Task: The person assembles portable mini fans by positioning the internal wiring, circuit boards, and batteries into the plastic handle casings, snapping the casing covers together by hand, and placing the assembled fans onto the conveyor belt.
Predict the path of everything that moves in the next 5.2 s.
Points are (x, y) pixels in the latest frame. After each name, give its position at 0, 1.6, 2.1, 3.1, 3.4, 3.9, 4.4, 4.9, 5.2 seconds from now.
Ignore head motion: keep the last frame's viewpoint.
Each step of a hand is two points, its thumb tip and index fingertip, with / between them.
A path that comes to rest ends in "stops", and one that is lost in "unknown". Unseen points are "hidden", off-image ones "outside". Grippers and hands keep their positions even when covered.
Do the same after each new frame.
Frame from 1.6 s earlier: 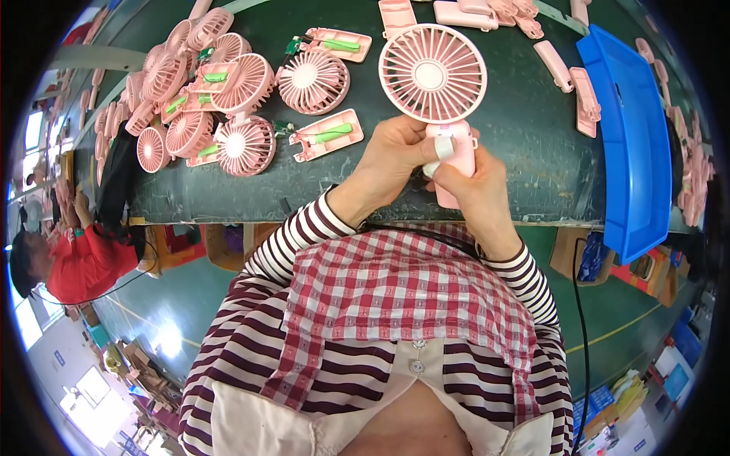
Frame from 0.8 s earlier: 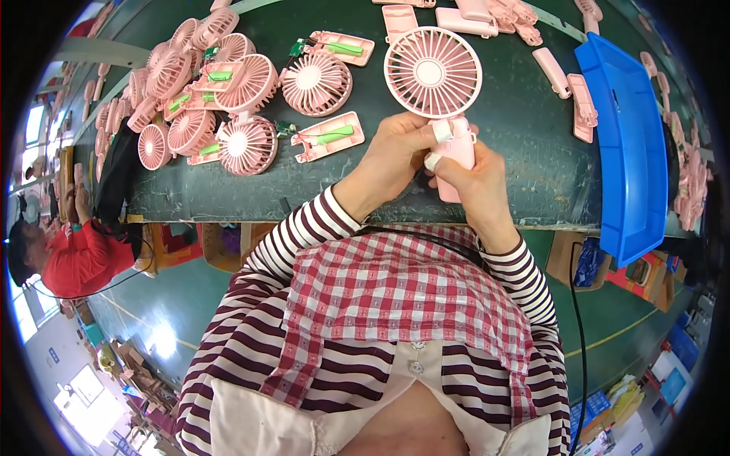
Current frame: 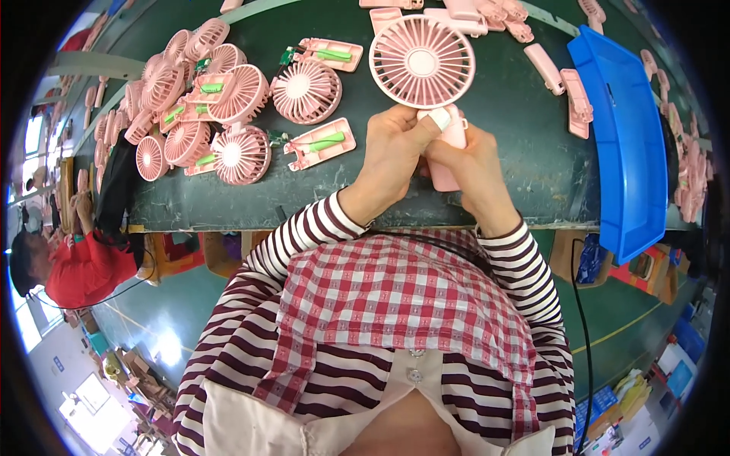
pink mini fan with closed handle: (430, 98) (450, 101) (536, 120) (568, 103) stops
pink mini fan with wired battery handle: hidden hidden hidden outside outside (486, 77) (410, 124) (424, 98) (449, 85)
right hand: (429, 141)/(429, 130) (453, 162)/(444, 142) (536, 149)/(533, 145) outside outside (456, 87)/(459, 73) (471, 144)/(476, 127) (470, 109)/(501, 76) (507, 72)/(504, 53)

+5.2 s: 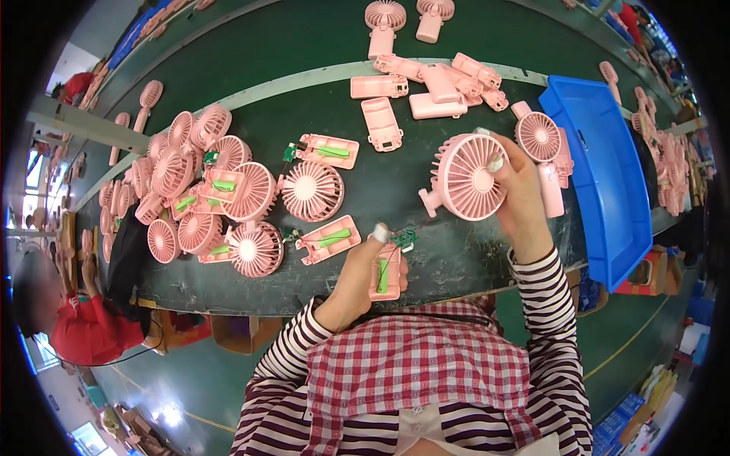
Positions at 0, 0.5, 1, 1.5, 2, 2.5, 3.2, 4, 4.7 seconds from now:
pink mini fan with wired battery handle: (441, 207) (424, 249) (435, 235) (420, 209) (416, 240) (405, 227) (421, 226) (414, 228) (404, 233)
left hand: (385, 235)/(400, 247) (419, 282)/(425, 254) (425, 242)/(423, 243) (396, 211)/(410, 221) (422, 250)/(429, 248) (407, 227)/(423, 225) (399, 218)/(418, 224) (398, 221)/(413, 218) (414, 243)/(423, 240)
right hand: (487, 156)/(483, 133) (423, 169)/(411, 166) (426, 167)/(414, 165) (446, 240)/(449, 224) (431, 247)/(432, 237) (429, 264)/(432, 261) (444, 235)/(436, 225) (444, 235)/(432, 227) (434, 252)/(425, 237)

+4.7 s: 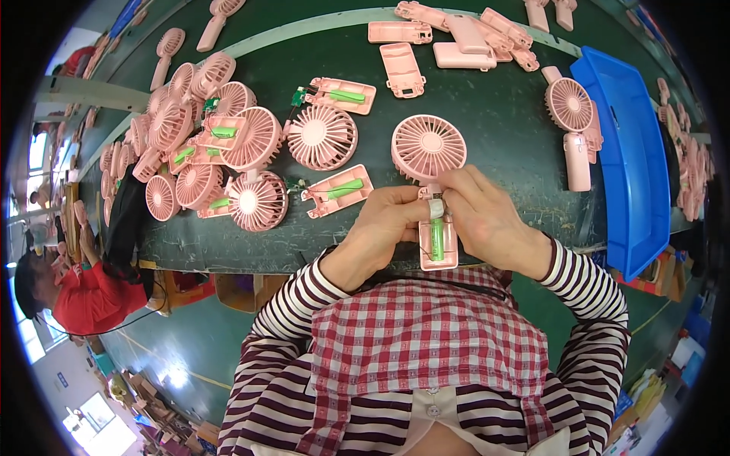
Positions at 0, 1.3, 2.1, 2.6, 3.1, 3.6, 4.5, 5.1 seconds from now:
pink mini fan with wired battery handle: (432, 184) (436, 189) (434, 184) (407, 145) (396, 127) (383, 133) (430, 170) (425, 167)
pink plastic handle cover: (467, 33) (467, 33) (467, 33) (467, 33) (467, 33) (467, 33) (475, 90) (478, 147)
left hand: (433, 201)/(443, 199) (437, 205)/(448, 205) (433, 191)/(441, 198) (422, 163)/(429, 160) (414, 150)/(417, 138) (404, 147)/(410, 130) (440, 187)/(442, 181) (432, 182)/(437, 180)
right hand: (454, 213)/(447, 195) (452, 220)/(455, 208) (457, 209)/(451, 199) (452, 185)/(458, 167) (424, 196)/(429, 175) (450, 173)/(466, 154) (460, 41)/(473, 30) (478, 174)/(490, 128)

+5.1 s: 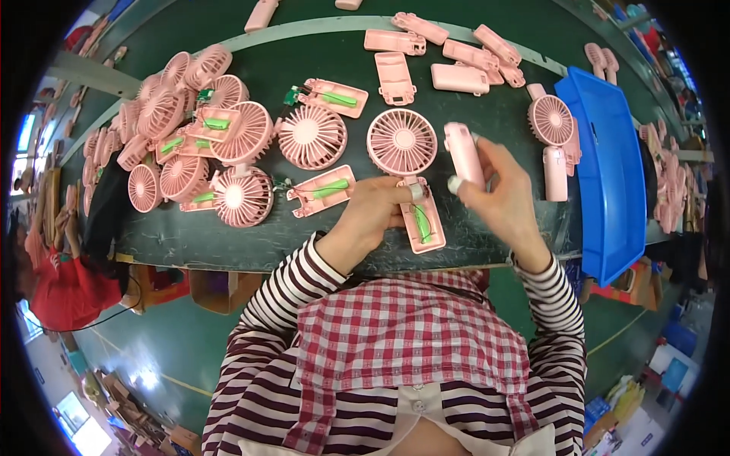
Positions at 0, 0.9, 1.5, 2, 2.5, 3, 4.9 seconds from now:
pink mini fan with wired battery handle: (411, 174) (409, 170) (411, 170) (414, 170) (402, 158) (406, 157) (429, 110)
pink plastic handle cover: (464, 157) (413, 209) (419, 209) (420, 211) (419, 203) (425, 206) (446, 157)
left hand: (417, 189)/(421, 188) (388, 156)/(422, 179) (394, 155)/(426, 179) (417, 168)/(428, 184) (411, 165)/(423, 164) (416, 172)/(427, 164) (419, 145)/(435, 141)
right hand: (462, 183)/(476, 140) (422, 238)/(431, 191) (425, 233)/(437, 188) (424, 230)/(434, 190) (428, 220)/(448, 190) (417, 219)/(420, 209) (435, 163)/(429, 146)

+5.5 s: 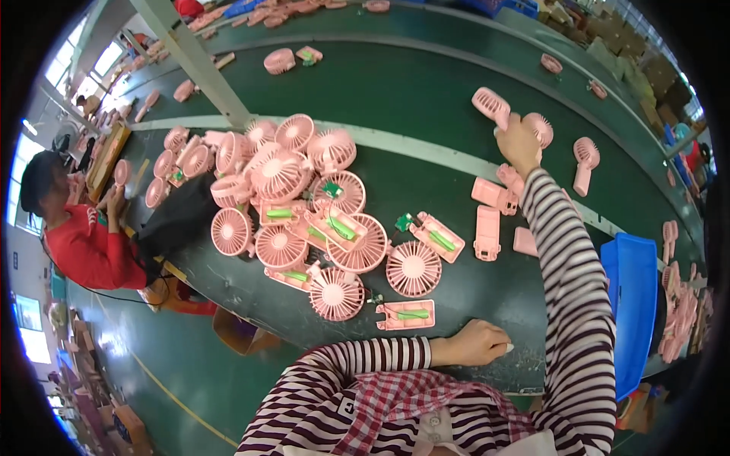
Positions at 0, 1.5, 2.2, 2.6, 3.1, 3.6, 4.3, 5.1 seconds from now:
pink mini fan with wired battery handle: (498, 114) (597, 237) stops
pink plastic handle cover: (505, 123) (594, 227) stops
pink mini fan with wired battery handle: (421, 256) (505, 304) (539, 300) (513, 304) (488, 311) (484, 309) (473, 318) (483, 324)
left hand: (507, 347)/(506, 344) (477, 372)/(478, 367) (474, 322)/(475, 310) (471, 314)/(472, 314) (479, 335)/(483, 321) (483, 319)/(480, 320) (475, 316)/(474, 324) (473, 341)/(485, 333)
right hand: (500, 129)/(513, 119) (557, 307)/(528, 280) (574, 299)/(577, 276) (566, 291)/(554, 274) (522, 280)/(513, 270) (516, 280)/(510, 270) (483, 347)/(482, 341) (502, 344)/(501, 338)

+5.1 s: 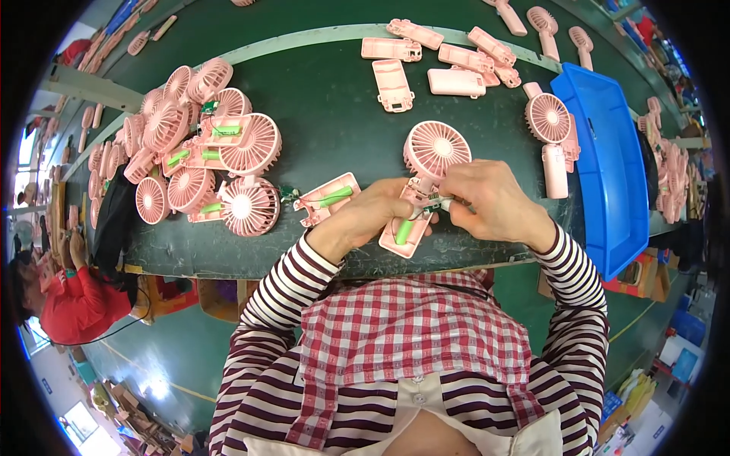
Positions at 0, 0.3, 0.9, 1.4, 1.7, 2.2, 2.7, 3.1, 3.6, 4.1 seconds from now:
pink mini fan with wired battery handle: (424, 185) (418, 166) (417, 165) (415, 169) (417, 171) (418, 171) (417, 172) (417, 174) (415, 178) (415, 179)
left hand: (423, 211)/(437, 199) (412, 175)/(431, 170) (409, 167)/(430, 167) (403, 166)/(421, 168) (403, 168)/(423, 171) (402, 168)/(423, 172) (401, 169)/(421, 172) (404, 168)/(423, 175) (415, 194)/(423, 192) (417, 195)/(425, 193)
right hand: (458, 205)/(453, 196) (448, 192)/(448, 184) (441, 198)/(439, 193) (444, 181)/(441, 172) (444, 181)/(440, 173) (443, 182)/(441, 175) (446, 189)/(438, 177) (438, 200)/(434, 183) (430, 210)/(428, 189) (433, 208)/(435, 196)

